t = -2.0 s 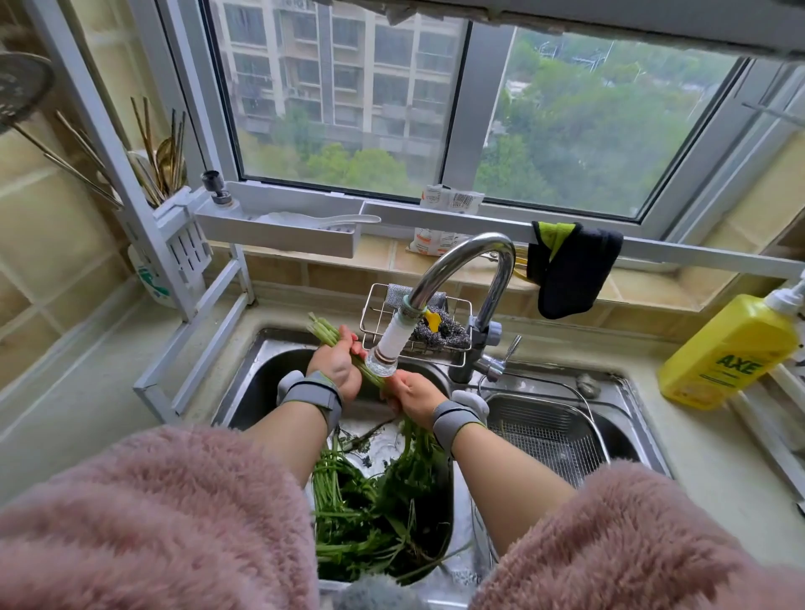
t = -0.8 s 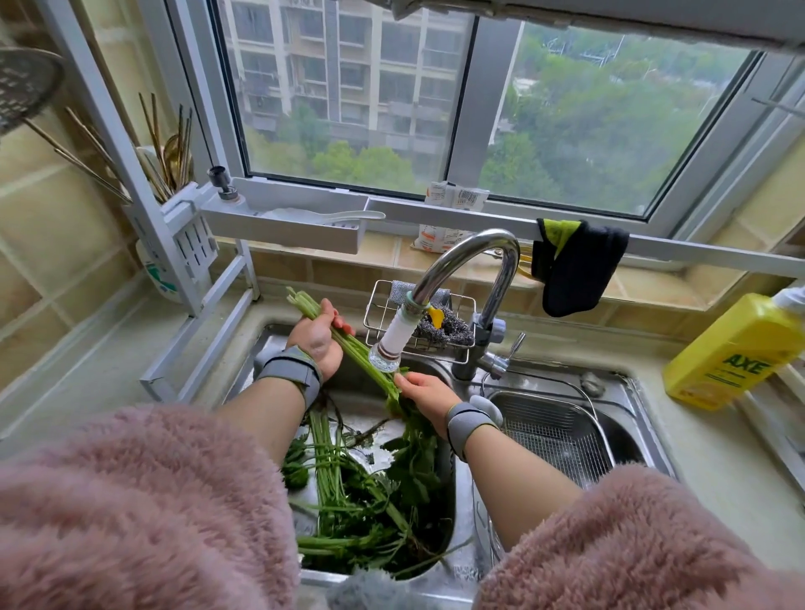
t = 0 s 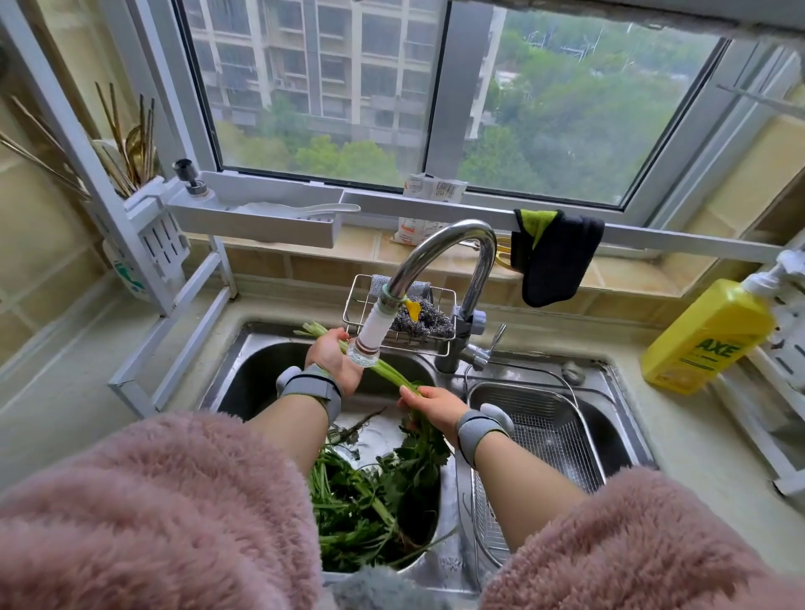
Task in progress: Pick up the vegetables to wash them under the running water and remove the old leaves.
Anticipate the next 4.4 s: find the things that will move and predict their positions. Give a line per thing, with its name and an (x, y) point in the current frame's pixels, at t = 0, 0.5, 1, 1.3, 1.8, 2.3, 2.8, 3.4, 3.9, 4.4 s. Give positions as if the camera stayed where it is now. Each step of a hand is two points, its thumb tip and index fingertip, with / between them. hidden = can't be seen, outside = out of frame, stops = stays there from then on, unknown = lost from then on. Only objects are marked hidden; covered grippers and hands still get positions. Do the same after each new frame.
leafy celery bunch: (402, 384) (357, 366) (344, 361) (347, 355) (337, 336) (330, 337) (332, 333) (327, 326) (323, 293) (320, 298)
left hand: (346, 331)/(353, 332) (276, 279)/(285, 294) (275, 261)/(283, 276) (276, 245)/(285, 259) (261, 224)/(268, 242) (241, 205)/(250, 219) (250, 207)/(257, 225) (242, 196)/(249, 209) (242, 178)/(243, 190) (242, 181)/(242, 192)
right hand: (396, 386)/(396, 406) (365, 369)/(366, 394) (353, 377)/(348, 383) (353, 373)/(355, 395) (360, 374)/(360, 381) (348, 382)/(343, 368) (356, 375)/(354, 387) (362, 399)/(364, 404) (363, 370)/(357, 368) (360, 370)/(354, 371)

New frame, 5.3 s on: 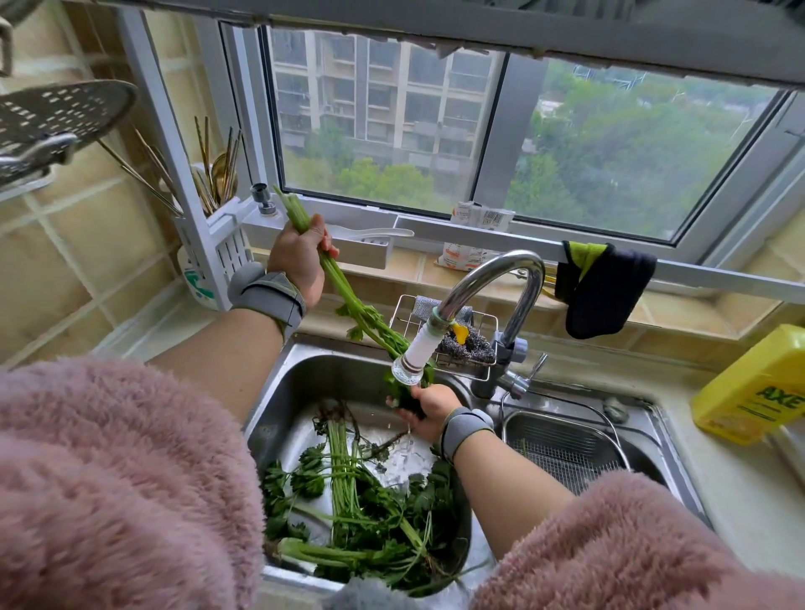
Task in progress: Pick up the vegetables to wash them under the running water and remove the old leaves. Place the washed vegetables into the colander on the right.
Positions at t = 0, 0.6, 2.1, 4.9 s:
leafy celery bunch: (370, 322) (361, 352) (334, 428) (563, 533)
left hand: (318, 219)/(319, 229) (343, 291)/(345, 303) (322, 316)/(317, 331) (536, 433)/(524, 437)
right hand: (411, 392)/(402, 393) (416, 370)/(402, 380) (381, 454)/(399, 434) (585, 501)/(593, 496)

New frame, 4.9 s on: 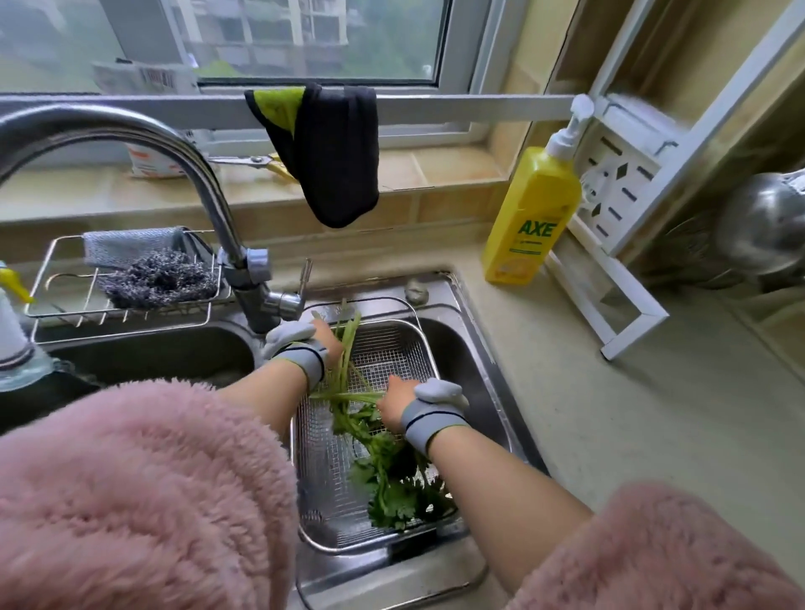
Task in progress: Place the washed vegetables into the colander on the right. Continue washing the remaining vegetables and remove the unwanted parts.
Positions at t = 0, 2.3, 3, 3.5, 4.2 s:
leafy celery bunch: (371, 440) (359, 448) (357, 450) (284, 423) (284, 423)
left hand: (334, 348)/(325, 356) (317, 389)/(313, 387) (299, 380)/(304, 374) (95, 413)/(95, 408) (92, 385)/(97, 381)
right hand: (386, 400)/(399, 388) (377, 353)/(380, 347) (368, 358)/(357, 336) (178, 384)/(176, 376) (187, 405)/(183, 396)

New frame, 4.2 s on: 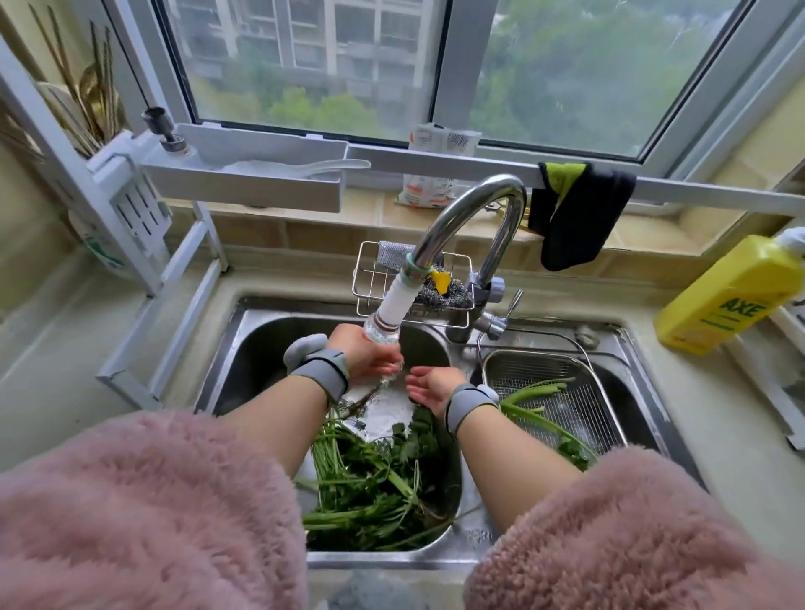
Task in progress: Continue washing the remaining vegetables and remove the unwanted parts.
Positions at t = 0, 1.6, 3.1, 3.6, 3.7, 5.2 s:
single thin celery stalk: hidden hidden (384, 397) (385, 400) (384, 399) (385, 364)
left hand: (400, 353)/(400, 351) (279, 422)/(278, 433) (391, 385)/(394, 397) (395, 383)/(397, 393) (392, 381)/(394, 391) (385, 362)/(389, 358)
right hand: (424, 385)/(412, 377) (362, 448)/(360, 459) (396, 329)/(388, 347) (393, 328)/(390, 351) (388, 338)/(381, 351) (397, 366)/(381, 354)

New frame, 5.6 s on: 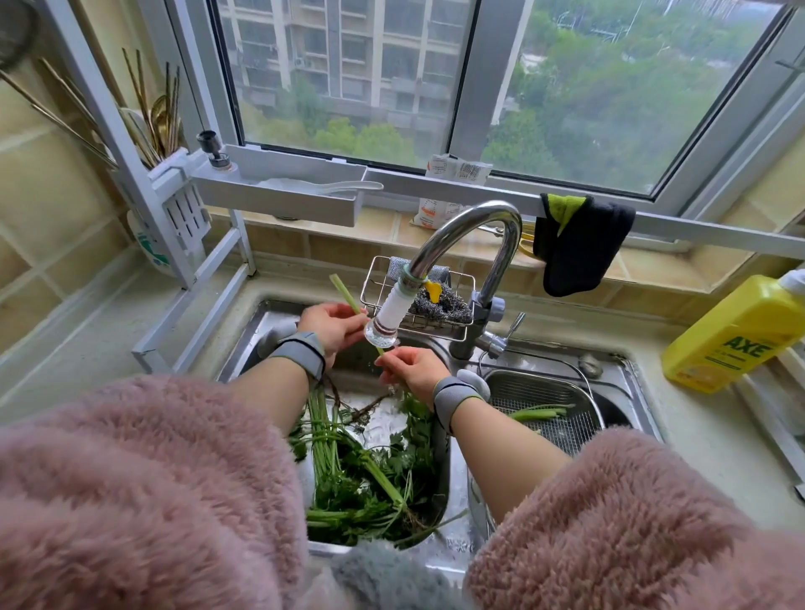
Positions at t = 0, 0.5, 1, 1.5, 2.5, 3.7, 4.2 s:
single thin celery stalk: (376, 345) (366, 322) (359, 312) (357, 314) (387, 393) (391, 395) (436, 378)
left hand: (366, 316)/(365, 313) (337, 270)/(340, 265) (325, 257)/(328, 252) (327, 260)/(329, 255) (382, 345)/(388, 351) (376, 365)/(377, 366) (412, 395)/(410, 396)
right hand: (382, 358)/(377, 367) (388, 372)/(380, 374) (387, 386)/(385, 379) (385, 377)/(384, 374) (383, 401)/(386, 406) (387, 371)/(392, 374) (435, 348)/(435, 357)

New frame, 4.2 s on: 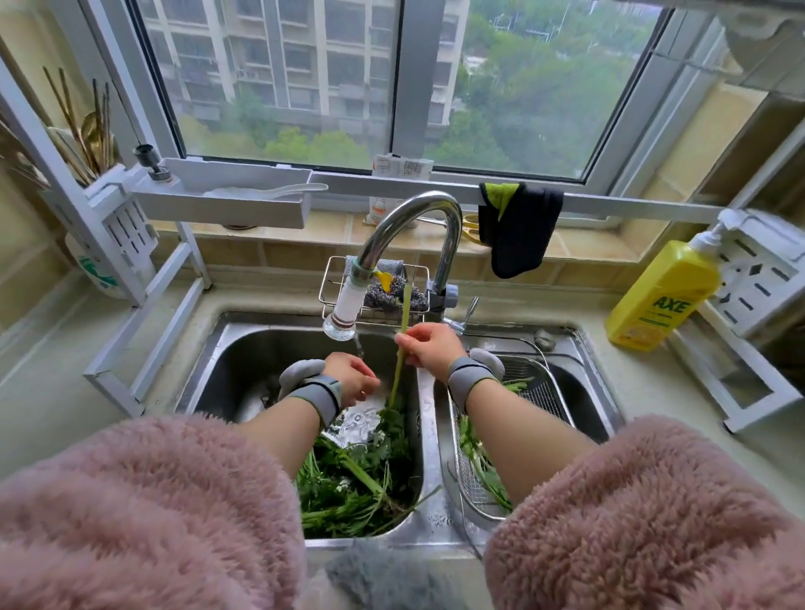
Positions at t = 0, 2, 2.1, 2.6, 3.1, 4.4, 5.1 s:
single thin celery stalk: (399, 365) (468, 404) stops
celery plant with root: (360, 474) (334, 454) (333, 455) (331, 431) (268, 447) (255, 406) (269, 405)
left hand: (377, 384)/(375, 385) (302, 433)/(301, 435) (302, 431)/(302, 432) (336, 441)/(339, 427) (282, 438)/(269, 432) (302, 396)/(286, 400) (279, 362)/(277, 358)
right hand: (395, 336)/(396, 345) (362, 471)/(364, 483) (367, 448)/(365, 465) (350, 414)/(337, 404) (354, 366)/(342, 358) (316, 416)/(321, 392) (295, 350)/(294, 363)

